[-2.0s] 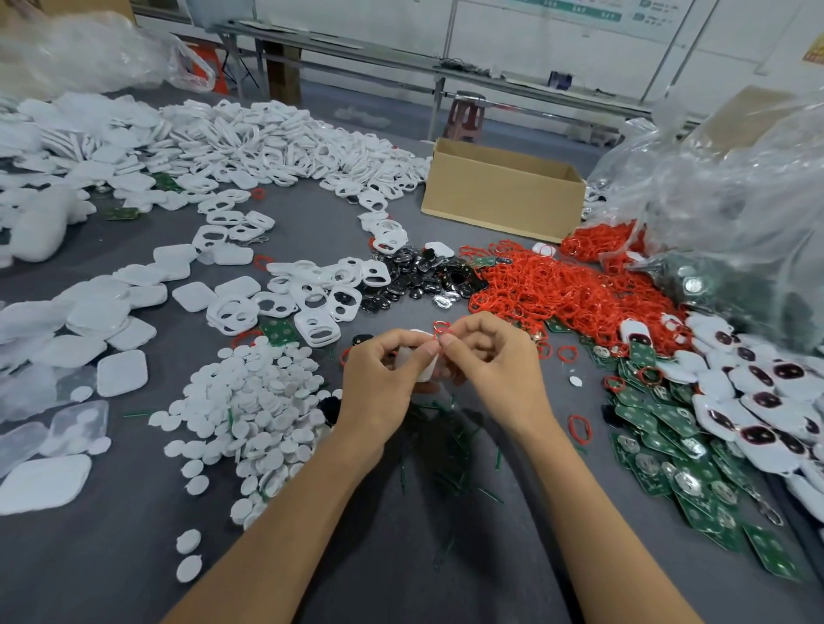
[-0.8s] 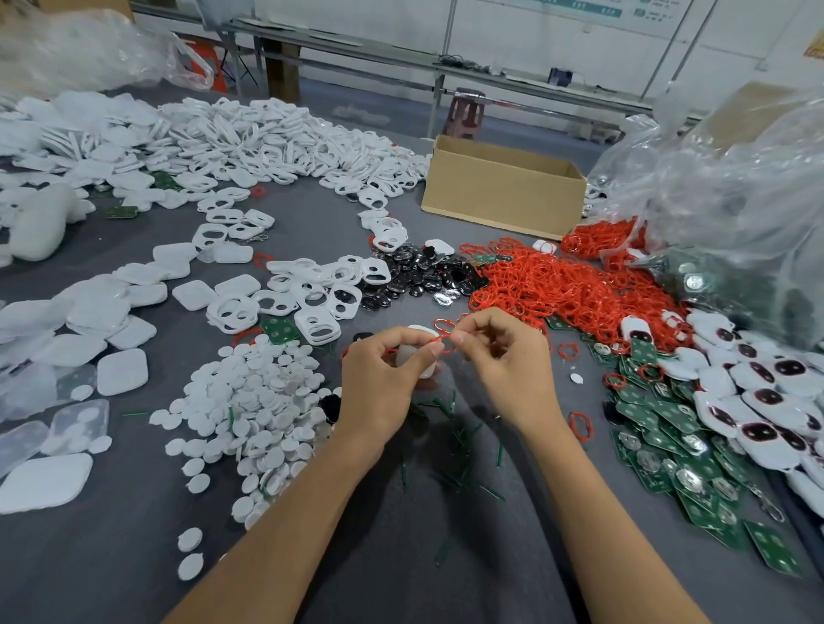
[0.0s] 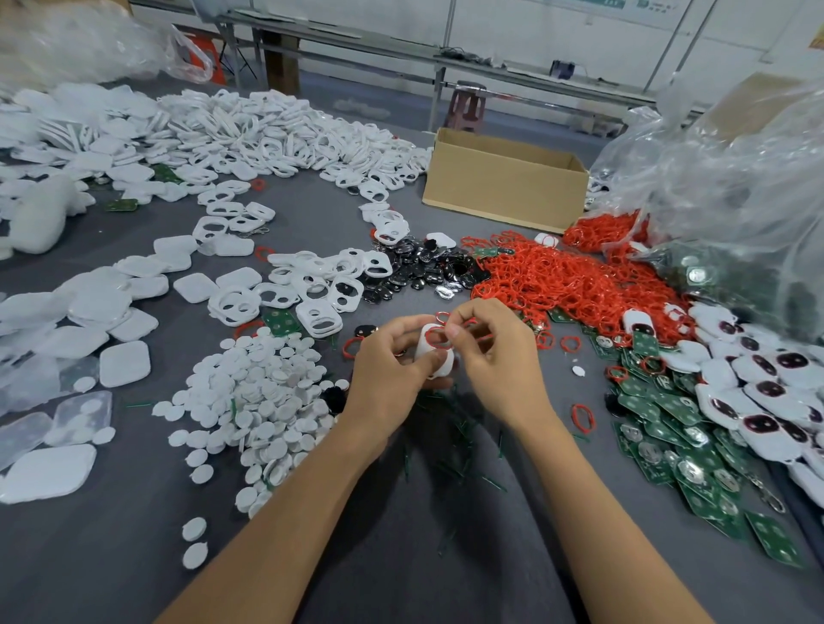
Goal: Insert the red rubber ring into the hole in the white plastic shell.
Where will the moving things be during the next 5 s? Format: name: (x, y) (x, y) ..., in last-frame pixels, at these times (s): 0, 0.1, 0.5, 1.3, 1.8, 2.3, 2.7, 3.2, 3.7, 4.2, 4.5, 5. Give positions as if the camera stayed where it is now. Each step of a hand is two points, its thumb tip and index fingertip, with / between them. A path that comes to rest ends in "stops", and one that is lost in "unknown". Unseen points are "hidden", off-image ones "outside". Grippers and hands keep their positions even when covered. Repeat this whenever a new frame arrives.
white plastic shell with holes: (435, 350) (436, 351) (435, 349) (436, 346) (433, 340) (432, 341) (441, 342) (434, 349) (434, 339) (426, 348) (434, 369) (423, 349)
red rubber ring: (438, 338) (437, 338) (439, 332) (436, 330) (436, 330) (434, 329) (443, 328) (434, 337) (434, 328) (424, 339) stops
black oval component: (366, 331) (366, 331) (366, 331) (366, 331) (366, 331) (366, 331) (366, 331) (366, 331) (366, 331) (366, 331) (364, 332) (426, 293)
left hand: (443, 354)/(444, 321) (444, 350)/(443, 322) (433, 325)/(445, 320) (443, 339)/(448, 317) (440, 336)/(446, 313) (436, 329)/(440, 313) (443, 332)/(448, 316) (434, 337)/(440, 323) (430, 328)/(431, 311) (426, 347)/(441, 334) (415, 360)/(430, 367) (419, 343)/(432, 339)
right hand: (450, 330)/(449, 332) (450, 331)/(448, 333) (455, 326)/(450, 331) (462, 326)/(452, 330) (446, 332)/(448, 322) (450, 321)/(438, 309) (453, 334)/(439, 316) (442, 337)/(438, 326) (446, 328)/(437, 317) (454, 297)/(436, 295) (377, 326)/(371, 310) (438, 296)/(424, 288)

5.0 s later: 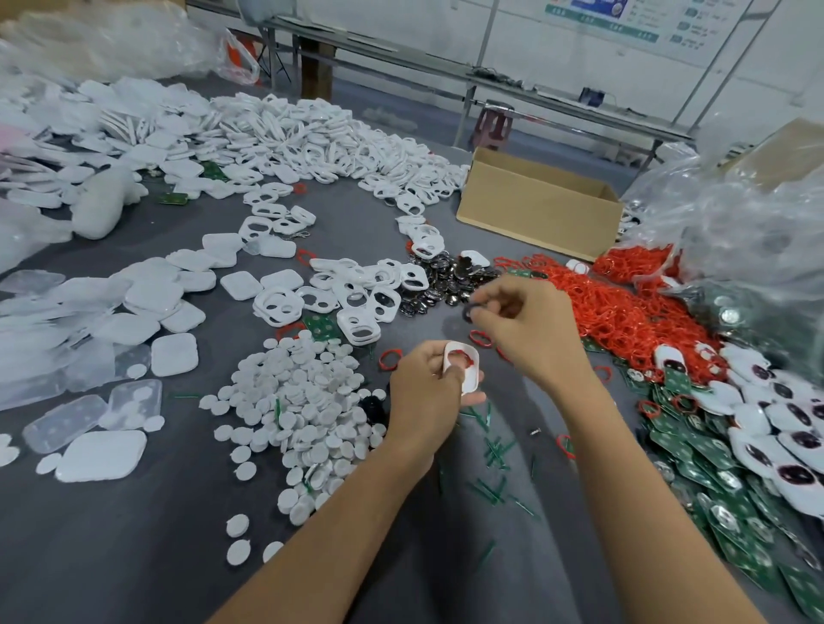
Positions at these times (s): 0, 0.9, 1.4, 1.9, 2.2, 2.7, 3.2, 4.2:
black oval component: (471, 313) (454, 347) (456, 349) (461, 349) (460, 351) (470, 347) (469, 351) (466, 363)
left hand: (457, 360)/(472, 358) (457, 350)/(468, 344) (458, 353)/(472, 345) (458, 351)/(474, 345) (453, 347)/(456, 349) (469, 353)/(475, 347) (464, 347)/(472, 349) (462, 365)/(472, 357)
right hand: (480, 316)/(469, 307) (477, 349)/(462, 338) (465, 347)/(467, 355) (471, 349)/(474, 358) (470, 352)/(463, 352) (475, 347)/(470, 351) (472, 352)/(465, 357) (479, 367)/(470, 360)

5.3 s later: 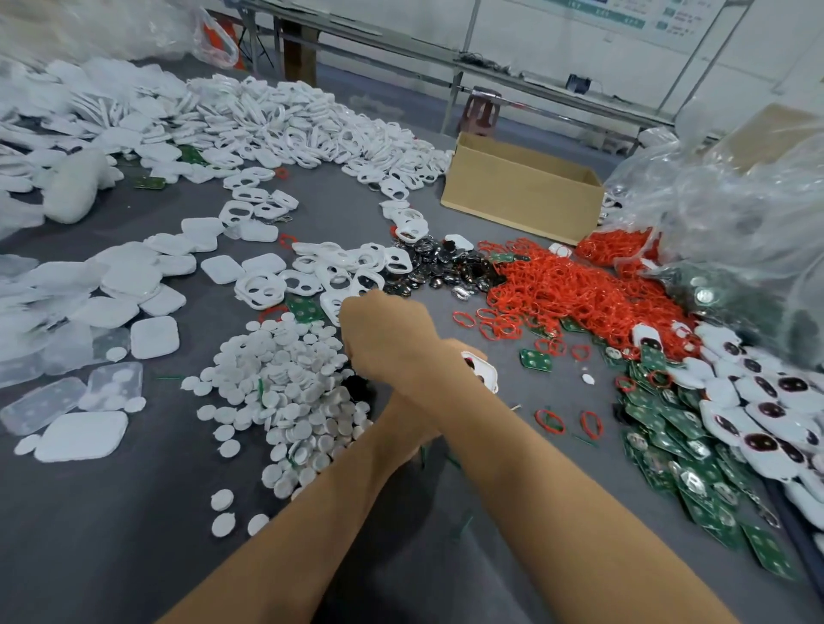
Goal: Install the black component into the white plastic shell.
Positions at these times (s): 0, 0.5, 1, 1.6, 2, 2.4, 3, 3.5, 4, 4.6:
white plastic shell with holes: hidden (479, 372) (458, 355) (436, 338) (436, 337) (439, 337) (442, 340) (442, 341) (448, 345) (463, 349)
black oval component: hidden (469, 363) (448, 349) (425, 334) (428, 331) (430, 332) (432, 335) (432, 335) (439, 340) (454, 350)
small white round button: hidden hidden hidden (462, 328) (449, 336) (449, 338) (451, 341) (451, 343) (461, 346) (474, 350)
right hand: (366, 331)/(352, 331) (373, 361)/(361, 355) (400, 337)/(400, 330) (457, 329)/(459, 314) (448, 336)/(450, 323) (446, 341)/(451, 331) (446, 341)/(454, 338) (444, 346)/(459, 344) (451, 349)/(447, 334) (468, 355)/(462, 340)

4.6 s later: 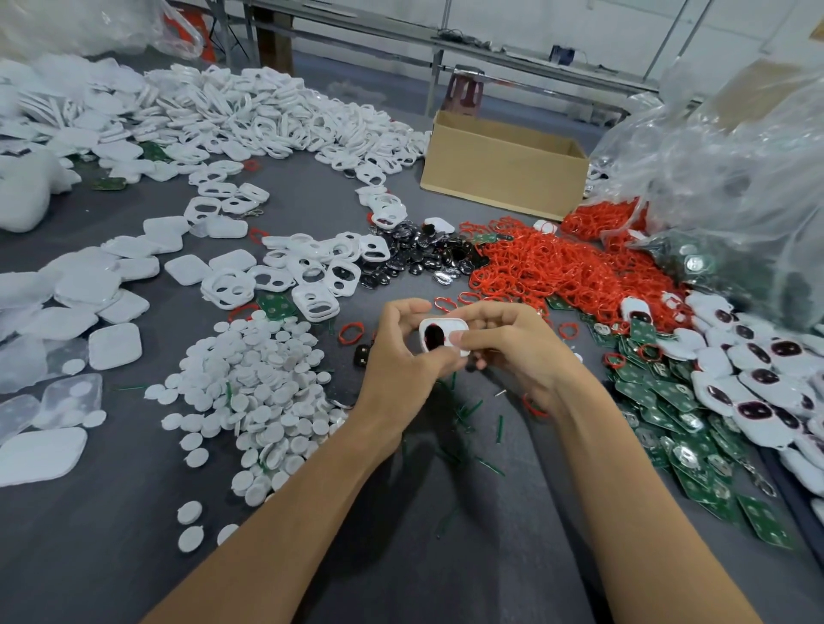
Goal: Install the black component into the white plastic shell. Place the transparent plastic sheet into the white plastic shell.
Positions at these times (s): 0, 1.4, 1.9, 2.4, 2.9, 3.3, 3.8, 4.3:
white plastic shell with holes: (443, 336) (445, 335) (446, 337) (428, 335) (432, 323) (432, 322) (439, 326) (453, 337)
black oval component: (434, 337) (433, 336) (436, 336) (431, 335) (425, 325) (421, 324) (429, 327) hidden
small white round button: (455, 336) (454, 334) (455, 336) (449, 331) (444, 327) (440, 323) (451, 325) hidden
transparent plastic sheet: (68, 400) hidden hidden (373, 273) (445, 290) (439, 285) (463, 306) (456, 334)
left hand: (460, 349)/(435, 311) (466, 351)/(449, 319) (467, 352)/(451, 322) (451, 354)/(450, 330) (454, 337)/(443, 315) (453, 337)/(441, 312) (458, 347)/(447, 313) (467, 359)/(462, 327)

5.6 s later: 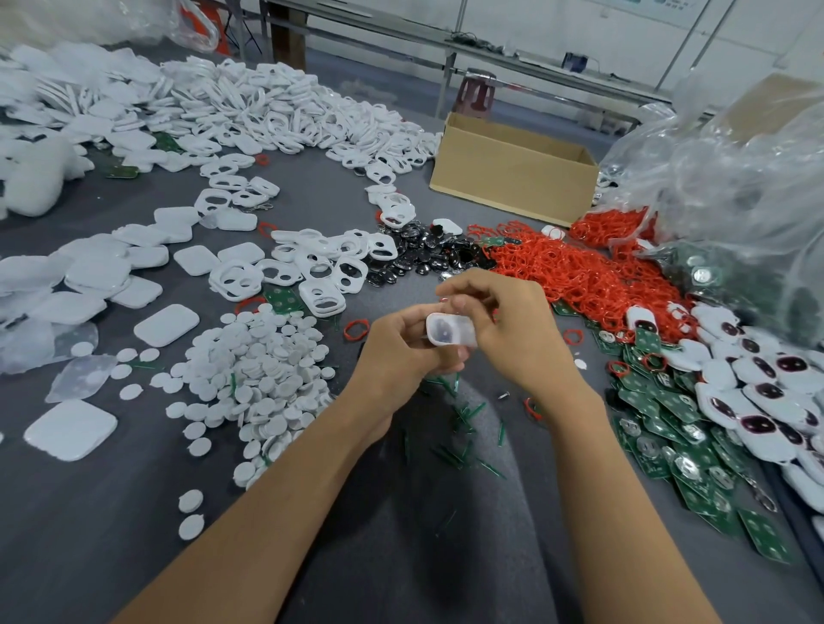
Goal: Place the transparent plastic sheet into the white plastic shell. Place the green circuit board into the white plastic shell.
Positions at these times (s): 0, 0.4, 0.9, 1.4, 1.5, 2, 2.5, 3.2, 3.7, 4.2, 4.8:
transparent plastic sheet: (451, 329) (443, 325) (442, 336) (437, 334) (436, 333) (436, 327) (437, 331) (434, 327) hidden hidden hidden
green circuit board: (526, 347) (526, 347) (526, 347) (526, 347) (526, 347) (526, 347) (526, 347) (523, 337) (445, 327) (438, 324) (438, 325)
left hand: (463, 354)/(461, 316) (462, 354)/(457, 308) (436, 334)/(456, 319) (432, 333)/(448, 317) (430, 335)/(447, 317) (457, 341)/(451, 310) (456, 350)/(445, 312) (450, 345)/(437, 312) (465, 352)/(452, 315) (457, 346)/(445, 311) (450, 348)/(448, 311)
right hand: (461, 301)/(438, 295) (453, 324)/(451, 303) (447, 316)/(445, 314) (443, 314)/(439, 312) (442, 313)/(439, 312) (445, 312)/(442, 310) (537, 292)/(521, 283) (537, 338)/(523, 337) (449, 311)/(446, 313) (449, 326)/(451, 313) (444, 329)/(448, 316)

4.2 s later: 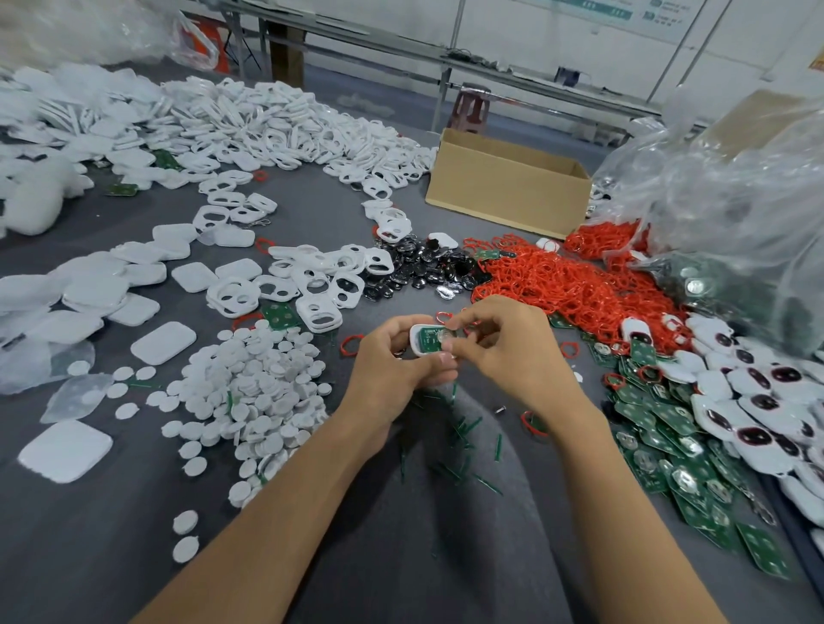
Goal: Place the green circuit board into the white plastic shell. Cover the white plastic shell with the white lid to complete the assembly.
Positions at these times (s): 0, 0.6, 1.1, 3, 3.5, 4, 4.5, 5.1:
white plastic lid: (163, 344) (163, 344) (163, 344) (179, 312) (411, 291) (458, 291) (467, 306) (443, 339)
right hand: (445, 341)/(446, 328) (439, 344)/(443, 331) (440, 342)/(442, 328) (152, 303)/(172, 315) (419, 293)/(405, 282) (446, 314)/(451, 286) (463, 322)/(469, 282) (431, 326)/(424, 320)

